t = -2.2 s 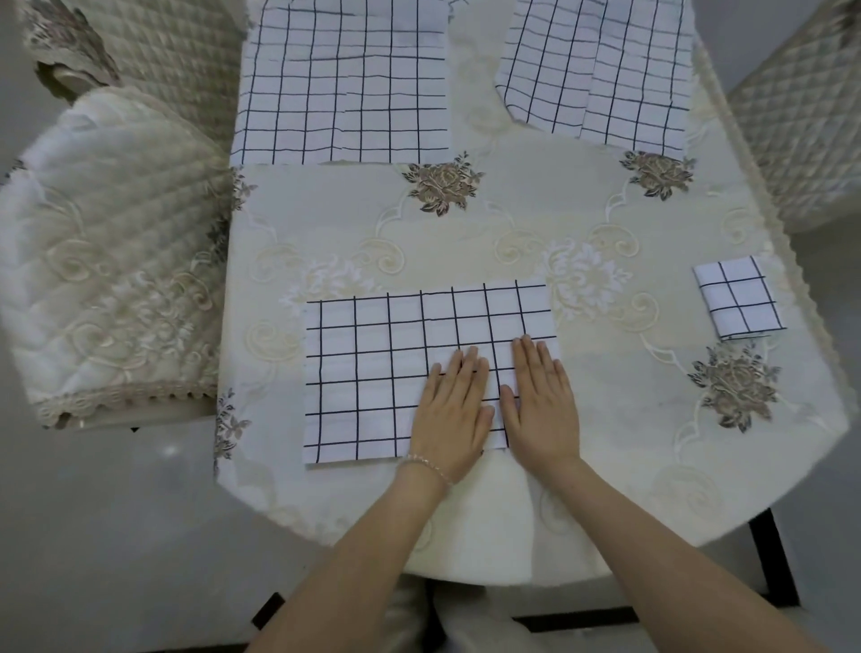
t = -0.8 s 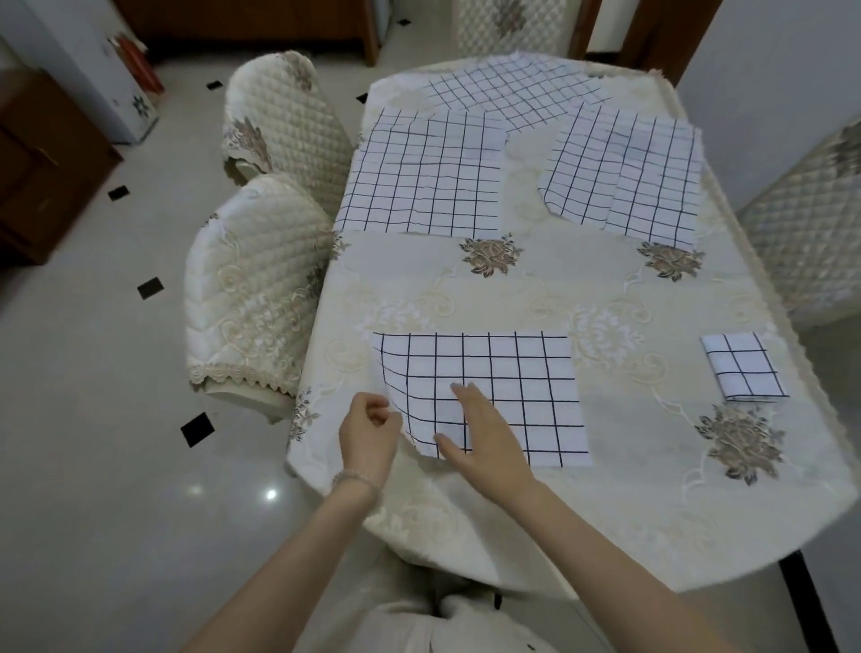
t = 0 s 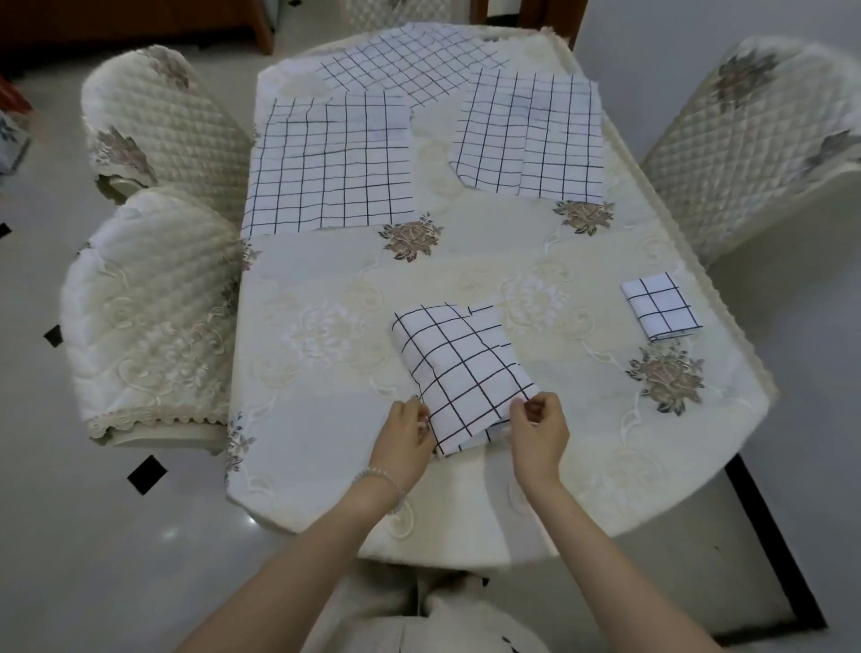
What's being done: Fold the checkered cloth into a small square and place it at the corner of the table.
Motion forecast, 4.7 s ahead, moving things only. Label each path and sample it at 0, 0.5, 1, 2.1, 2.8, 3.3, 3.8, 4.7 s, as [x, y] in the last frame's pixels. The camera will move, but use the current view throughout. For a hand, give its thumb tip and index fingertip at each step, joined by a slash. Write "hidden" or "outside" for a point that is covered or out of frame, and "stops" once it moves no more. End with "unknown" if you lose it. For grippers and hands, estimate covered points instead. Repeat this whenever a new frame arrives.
left hand: [427, 429]/[428, 415] [443, 439]/[437, 399] [445, 426]/[432, 398] [427, 362]/[412, 330] [439, 430]/[438, 447] [429, 444]/[432, 460] [419, 459]/[428, 468] [407, 421]/[407, 420]
right hand: [518, 403]/[523, 407] [535, 424]/[547, 425] [457, 391]/[467, 369] [496, 388]/[502, 353] [495, 388]/[500, 353] [479, 439]/[473, 400] [480, 448]/[473, 404] [502, 407]/[495, 393]

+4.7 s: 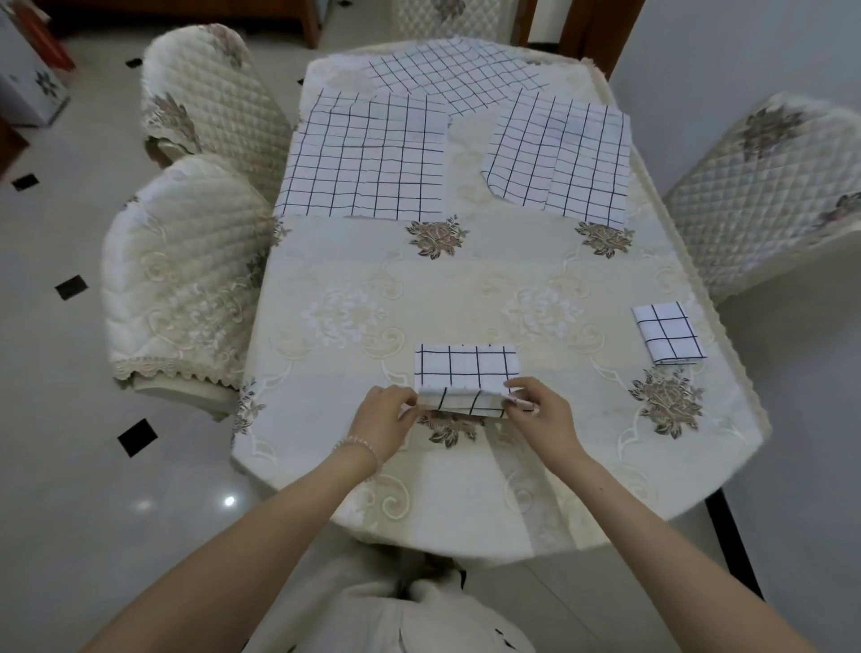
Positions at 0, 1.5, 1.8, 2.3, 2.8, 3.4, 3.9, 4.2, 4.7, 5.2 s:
white checkered cloth: [465, 381] [458, 373] [457, 386] [461, 410] [459, 423] stops
left hand: [416, 407]/[415, 407] [433, 381]/[419, 350] [425, 371]/[418, 357] [425, 420]/[406, 405] [383, 442]/[397, 423] [427, 450]/[421, 453] [422, 434]/[412, 449] [416, 455]/[428, 428] [420, 441]/[433, 423] [430, 433]/[438, 391]
right hand: [509, 405]/[504, 390] [481, 371]/[493, 342] [478, 372]/[487, 340] [466, 472]/[469, 421] [487, 464]/[477, 453] [486, 453]/[492, 458] [494, 437]/[496, 455] [493, 439]/[512, 439] [453, 428]/[463, 399] [474, 422]/[476, 398]

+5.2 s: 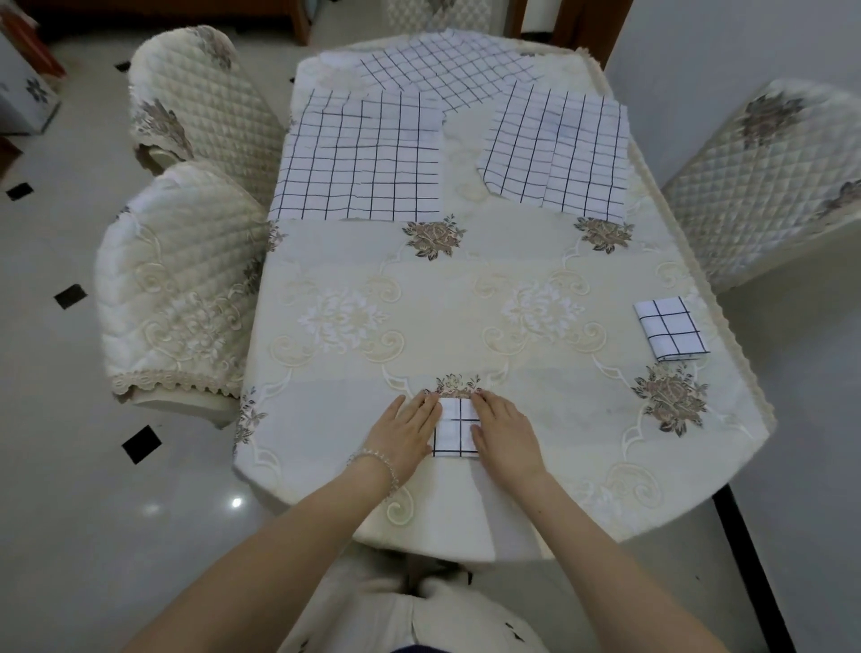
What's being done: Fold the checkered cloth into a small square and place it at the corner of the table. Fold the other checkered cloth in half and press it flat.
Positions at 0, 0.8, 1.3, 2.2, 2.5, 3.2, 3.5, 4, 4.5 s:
white checkered cloth: [456, 427] [453, 430] [386, 370] [309, 333] stops
left hand: [432, 437]/[439, 394] [417, 447]/[411, 442] [361, 393]/[360, 400] [286, 334]/[285, 302] [291, 341]/[293, 310] [212, 255]/[237, 252] [30, 316]/[44, 287] outside outside
right hand: [476, 425]/[477, 400] [476, 425]/[476, 426] [409, 368]/[408, 368] [319, 331]/[329, 305] [301, 340]/[316, 311] [353, 252]/[326, 255] [369, 262]/[335, 253] [153, 255]/[120, 256] outside

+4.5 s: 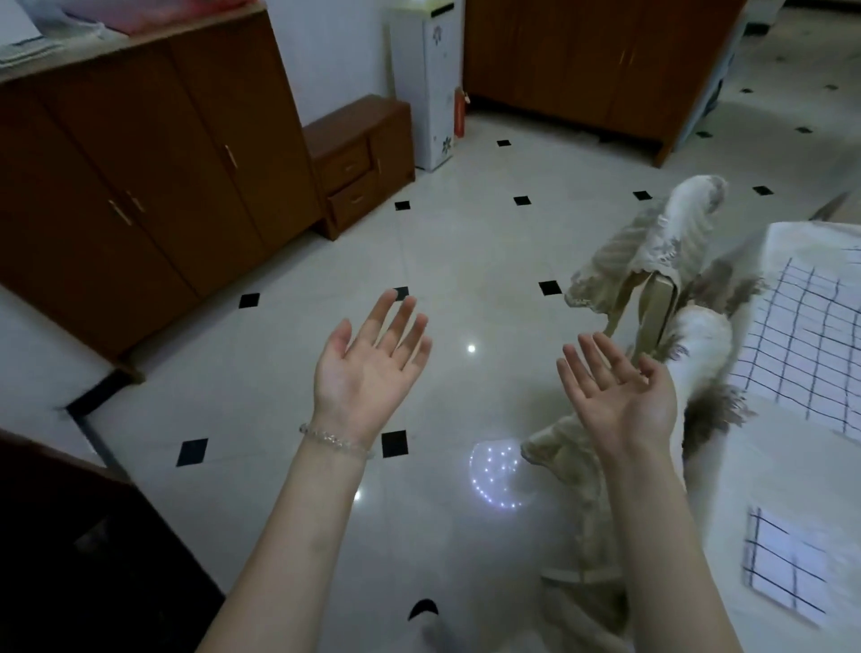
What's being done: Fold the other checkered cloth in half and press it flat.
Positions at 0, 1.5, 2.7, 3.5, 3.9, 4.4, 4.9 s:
white checkered cloth: [811, 343] [811, 343] [811, 343] [849, 328] outside outside outside
left hand: [360, 319]/[400, 299] [669, 105]/[685, 111] [824, 255]/[831, 260] [778, 282]/[785, 289] outside outside outside
right hand: [630, 358]/[591, 338] [784, 205]/[779, 193] [804, 292]/[817, 292] [763, 314]/[775, 310] outside outside outside

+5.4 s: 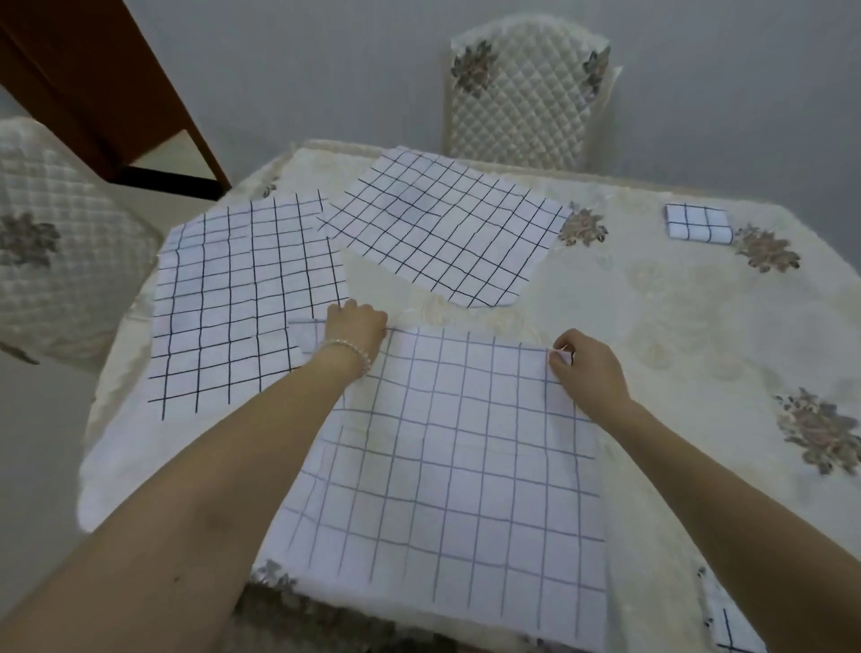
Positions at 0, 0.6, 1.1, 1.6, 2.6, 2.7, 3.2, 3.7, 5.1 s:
white checkered cloth: [444, 464] [453, 423] [453, 423] [453, 423] [450, 432] [457, 438] [497, 419] [526, 429] [520, 430]
left hand: [380, 321]/[376, 323] [449, 385]/[438, 352] [362, 377]/[351, 346] [374, 465]/[364, 425] [286, 503]/[284, 506] [301, 486]/[297, 491] [498, 502]/[497, 512] [456, 504]/[453, 461] [485, 479]/[476, 439]
right hand: [557, 353]/[559, 357] [448, 363]/[450, 337] [533, 356]/[543, 328] [509, 453]/[521, 413] [541, 461]/[559, 425] [531, 456]/[553, 420] [486, 443]/[494, 449] [591, 474]/[596, 479] [562, 462]/[573, 423]

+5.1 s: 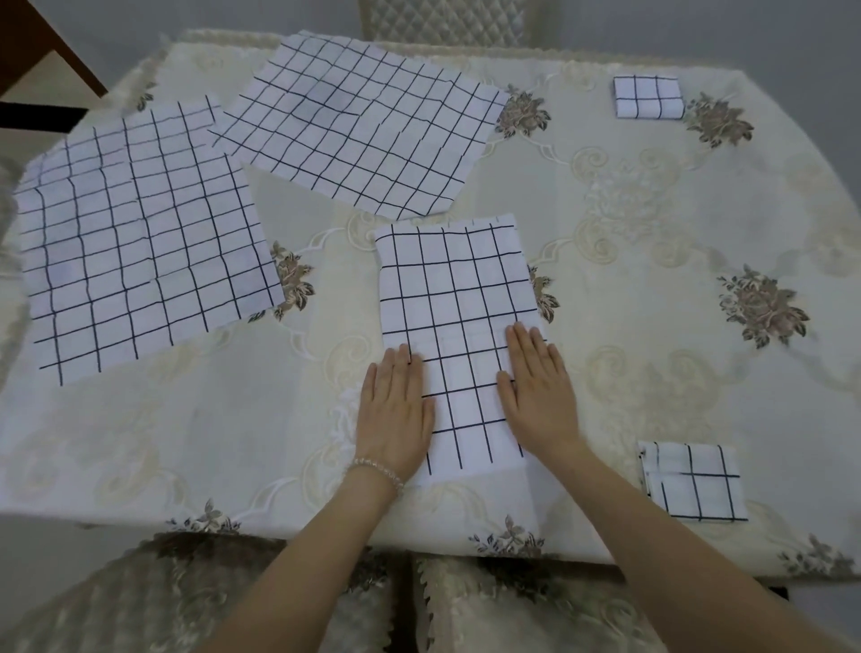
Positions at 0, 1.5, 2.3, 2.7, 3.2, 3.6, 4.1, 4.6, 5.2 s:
white checkered cloth: [460, 343] [454, 342] [490, 392] [482, 403] [479, 404] [479, 404] [483, 403] [493, 419] [490, 434]
left hand: [425, 397]/[414, 359] [393, 231]/[390, 233] [433, 432]/[437, 429] [398, 467]/[419, 467] [445, 401]/[431, 354] [419, 392]/[397, 352] [389, 365]/[392, 337] [397, 384]/[403, 378] [380, 480]/[408, 463]
right hand: [504, 370]/[514, 329] [502, 370]/[513, 329] [572, 340]/[572, 346] [558, 414]/[575, 395] [446, 386]/[446, 347] [510, 371]/[514, 330] [529, 349]/[523, 318] [563, 374]/[558, 364] [578, 464]/[555, 447]

